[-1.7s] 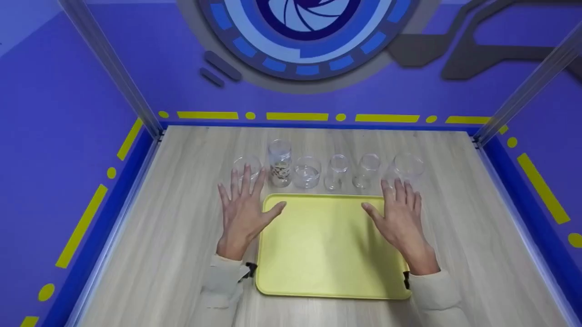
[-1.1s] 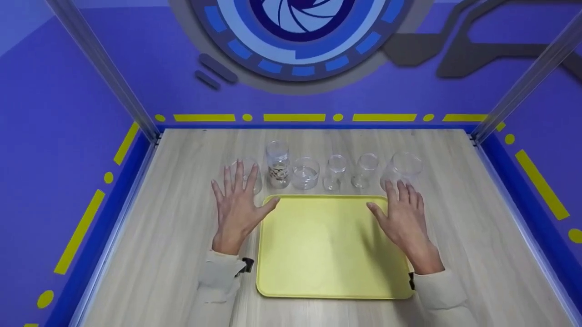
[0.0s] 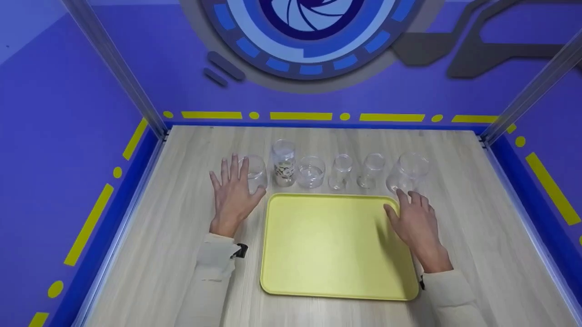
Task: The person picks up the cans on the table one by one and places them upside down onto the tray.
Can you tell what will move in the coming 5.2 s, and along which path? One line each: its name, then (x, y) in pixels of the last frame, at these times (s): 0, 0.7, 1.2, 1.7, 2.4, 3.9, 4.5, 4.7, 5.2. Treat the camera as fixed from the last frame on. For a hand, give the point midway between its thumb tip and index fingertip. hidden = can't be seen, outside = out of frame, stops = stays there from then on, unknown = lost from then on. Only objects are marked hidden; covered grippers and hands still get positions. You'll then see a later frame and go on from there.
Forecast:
right hand: (395, 201) (403, 207) (404, 213) (405, 223) stops

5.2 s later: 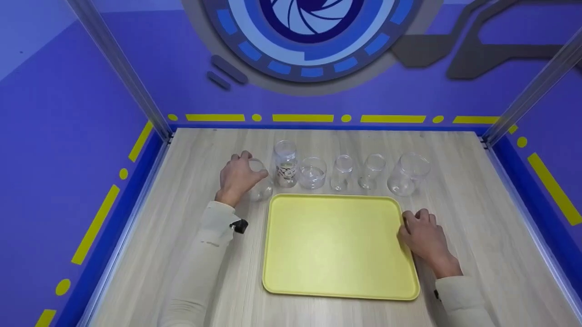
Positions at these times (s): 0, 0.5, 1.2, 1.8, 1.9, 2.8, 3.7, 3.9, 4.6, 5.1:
wide clear plastic can: (256, 180) (261, 181) (269, 184) (276, 187) (278, 188) (290, 190) (302, 190) (304, 190) (310, 190) (311, 190)
left hand: (261, 168) (262, 168) (266, 171) (270, 174) (271, 176) (278, 179) (286, 183) (287, 183) (292, 183) (293, 183)

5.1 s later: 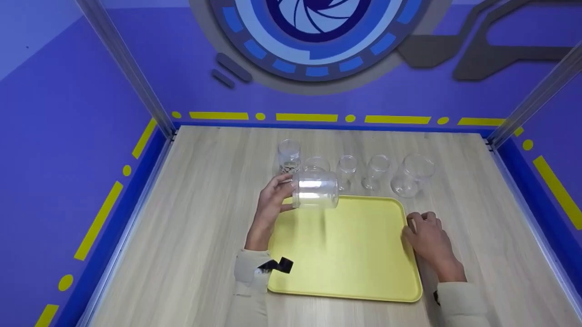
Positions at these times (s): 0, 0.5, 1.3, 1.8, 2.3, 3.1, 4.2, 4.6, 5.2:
wide clear plastic can: (315, 190) (317, 191) (322, 194) (326, 196) (328, 196) (331, 196) (338, 196) (343, 196) (343, 195)
left hand: (297, 183) (298, 184) (303, 186) (307, 187) (310, 188) (312, 188) (300, 187) (281, 185) (274, 193)
right hand: (410, 225) (406, 211) (378, 204) (366, 200) (360, 193) (353, 191) (359, 192) (364, 192) (364, 192)

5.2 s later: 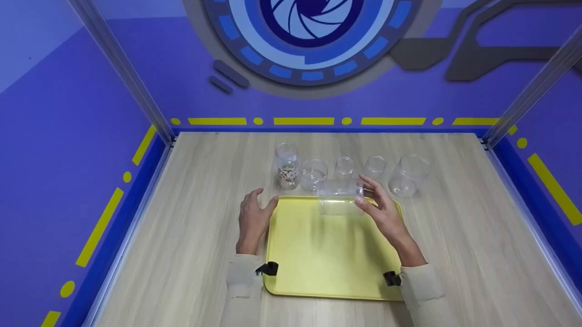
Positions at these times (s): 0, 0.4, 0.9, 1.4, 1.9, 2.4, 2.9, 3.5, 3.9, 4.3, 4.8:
wide clear plastic can: (341, 196) (347, 195) (350, 193) (355, 191) (364, 187) (374, 185) (380, 188) (385, 190) (385, 195) (384, 199) (383, 200)
left hand: (273, 196) (274, 207) (273, 212) stops
right hand: (361, 192) (367, 190) (371, 188) (376, 187) (381, 183) (383, 181) (383, 181) (385, 183) (384, 186) (382, 189) (380, 191)

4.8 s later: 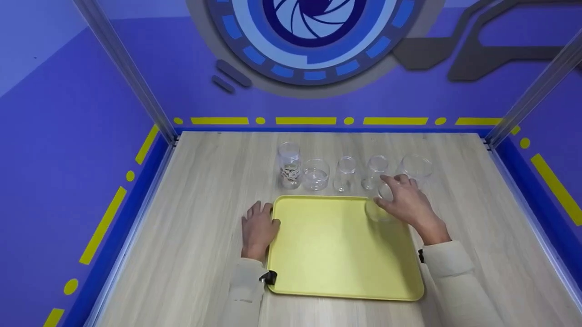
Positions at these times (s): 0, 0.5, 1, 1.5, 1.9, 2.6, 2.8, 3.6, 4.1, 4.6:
right hand: (382, 191) (379, 193) (380, 195) (381, 200) (381, 201) (381, 198) (383, 195) (398, 178) (403, 172) (405, 169)

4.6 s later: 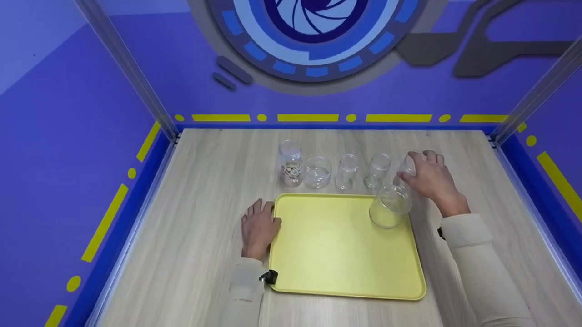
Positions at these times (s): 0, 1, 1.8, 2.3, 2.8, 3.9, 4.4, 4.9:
right hand: (408, 167) (409, 162) (409, 162) (410, 162) (412, 159) (425, 160) (437, 164) (445, 168)

